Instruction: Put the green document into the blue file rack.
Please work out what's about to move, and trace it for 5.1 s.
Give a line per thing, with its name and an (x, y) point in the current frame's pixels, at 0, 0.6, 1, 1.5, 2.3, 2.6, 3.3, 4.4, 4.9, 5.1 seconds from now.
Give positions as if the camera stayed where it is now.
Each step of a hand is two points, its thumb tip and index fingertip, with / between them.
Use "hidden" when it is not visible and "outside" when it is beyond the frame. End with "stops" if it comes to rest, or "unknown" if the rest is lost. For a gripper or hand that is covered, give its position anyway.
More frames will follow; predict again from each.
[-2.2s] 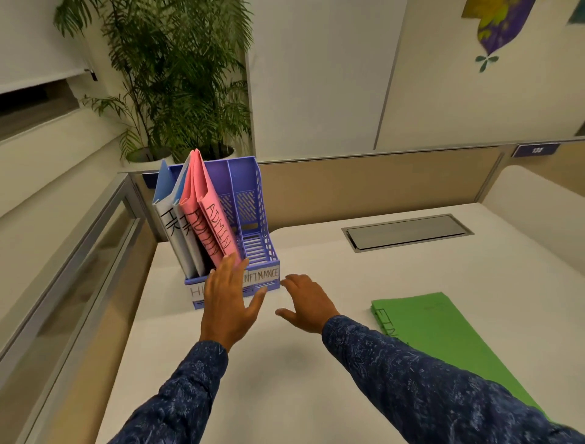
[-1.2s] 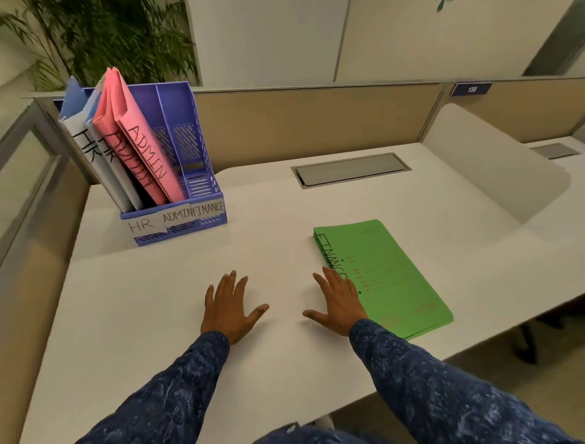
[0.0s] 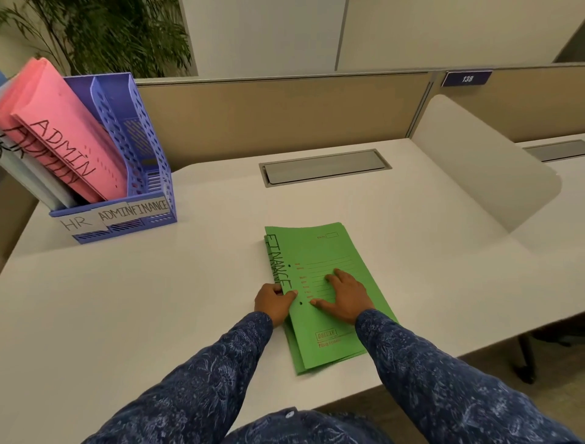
green FINANCE folder: (324, 291) (291, 268) (227, 275) (140, 245) (38, 96) (54, 93) (83, 103) (110, 135) stops
left hand: (294, 293)/(294, 292) (248, 277)/(244, 259) (182, 290)/(175, 277) (91, 250)/(87, 236) (33, 114)/(11, 96) (56, 112)/(31, 96) (74, 107)/(38, 82) (146, 217)/(118, 196) (198, 307)/(177, 274) (220, 325)/(196, 283)
right hand: (312, 298)/(328, 275) (316, 258)/(341, 245) (257, 262)/(263, 257) (174, 220)/(188, 213) (82, 206)/(101, 167) (102, 195)/(114, 163) (132, 186)/(133, 165) (163, 225)/(176, 198) (232, 295)/(255, 257) (254, 311)/(281, 272)

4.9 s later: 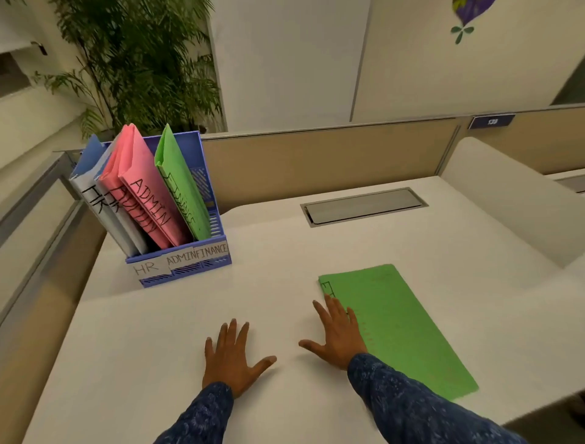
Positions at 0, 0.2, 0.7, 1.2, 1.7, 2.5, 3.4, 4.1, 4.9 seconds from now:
green FINANCE folder: (395, 328) (395, 328) (395, 328) (395, 328) (382, 324) (301, 298) (182, 231) (146, 159) (168, 157)
left hand: (275, 355)/(245, 319) (298, 374)/(264, 329) (350, 383)/(318, 335) (374, 361)/(341, 327) (365, 330)/(348, 309) (265, 313)/(263, 298) (164, 251)/(138, 231) (166, 191)/(138, 165) (168, 147)/(122, 100)
right hand: (303, 341)/(318, 300) (327, 359)/(345, 316) (372, 364)/(389, 327) (406, 358)/(428, 328) (412, 352)/(431, 327) (334, 316)/(336, 305) (204, 287)/(219, 250) (196, 254)/(192, 212) (201, 231)/(201, 199)

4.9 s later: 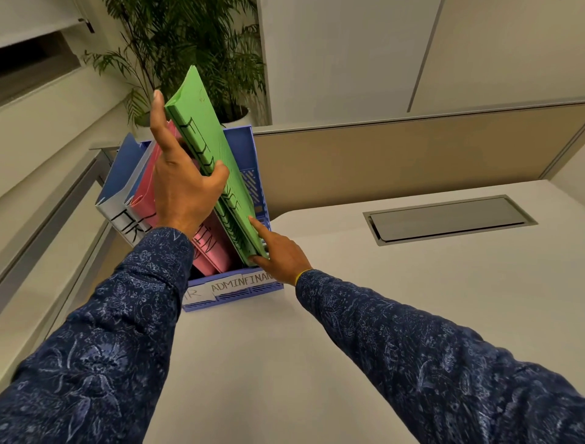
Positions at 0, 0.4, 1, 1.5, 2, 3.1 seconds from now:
green FINANCE folder: (216, 167) (217, 159) (216, 161) (221, 160) (221, 167) (239, 193)
left hand: (218, 160)/(156, 95) (219, 146)/(171, 99) (217, 147)/(165, 107) (236, 152)/(175, 104) (229, 154)/(169, 103) (237, 160)/(191, 114)
right hand: (251, 258)/(252, 216) (255, 252)/(257, 220) (259, 252)/(263, 232) (261, 251)/(272, 238) (266, 259)/(273, 246) (257, 257)/(277, 243)

